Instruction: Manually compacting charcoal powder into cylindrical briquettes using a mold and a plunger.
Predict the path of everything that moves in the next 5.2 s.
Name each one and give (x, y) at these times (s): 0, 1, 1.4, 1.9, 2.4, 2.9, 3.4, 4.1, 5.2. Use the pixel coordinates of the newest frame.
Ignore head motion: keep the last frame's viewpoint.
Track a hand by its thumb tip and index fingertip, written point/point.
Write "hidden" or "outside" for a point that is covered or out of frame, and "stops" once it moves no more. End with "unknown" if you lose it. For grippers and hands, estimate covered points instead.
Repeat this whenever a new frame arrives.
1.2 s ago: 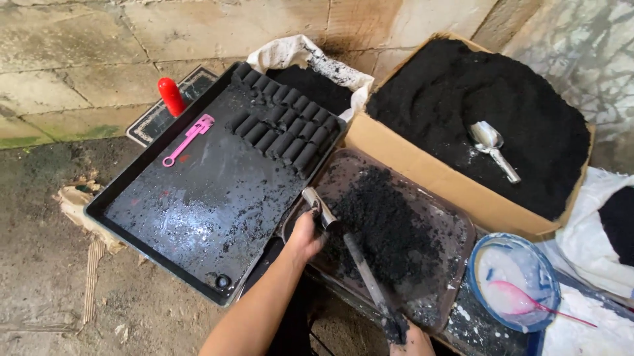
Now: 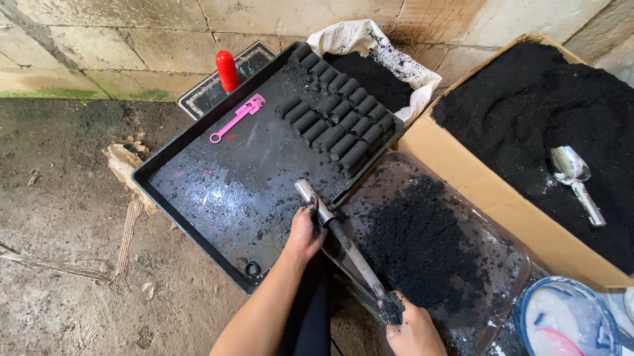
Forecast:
metal tube mold: (315, 202) (307, 200) (308, 201) (298, 201) (293, 200) (291, 198) (293, 201) (316, 213) (419, 227)
long metal plunger rod: (362, 267) (353, 266) (352, 265) (343, 261) (335, 259) (332, 256) (327, 251) (336, 252) (433, 307)
left hand: (315, 206)/(318, 200) (307, 199)/(310, 200) (309, 203)/(312, 200) (300, 200)/(302, 201) (296, 200)/(299, 199) (294, 200)/(296, 199) (295, 202)/(297, 201) (321, 218)/(322, 214) (430, 233)/(427, 224)
right hand: (395, 325)/(397, 288) (387, 320)/(387, 286) (382, 317)/(388, 288) (371, 312)/(376, 284) (361, 306)/(371, 280) (357, 303)/(360, 284) (348, 290)/(343, 278) (344, 269)/(338, 266) (433, 334)/(431, 334)

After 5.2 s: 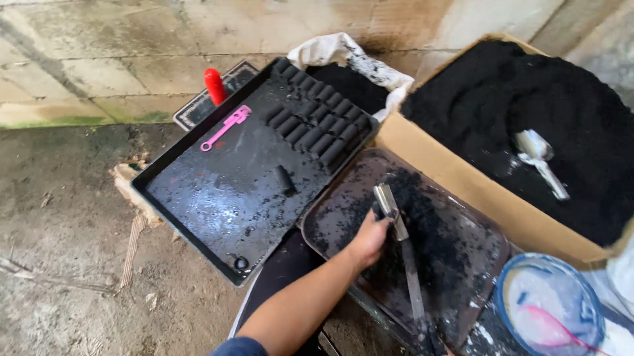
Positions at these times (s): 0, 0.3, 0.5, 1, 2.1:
metal tube mold: (390, 210) (390, 218) (405, 230) (423, 274) (349, 250)
long metal plunger rod: (413, 289) (456, 306) (491, 298) (497, 281) (475, 277)
left hand: (399, 215)/(398, 207) (395, 228)/(391, 215) (407, 241)/(408, 231) (429, 288)/(435, 274) (362, 260)/(364, 245)
right hand: (412, 314)/(413, 316) (455, 349)/outside (470, 341)/(463, 347) (468, 318)/(481, 326) (417, 232)/(424, 224)

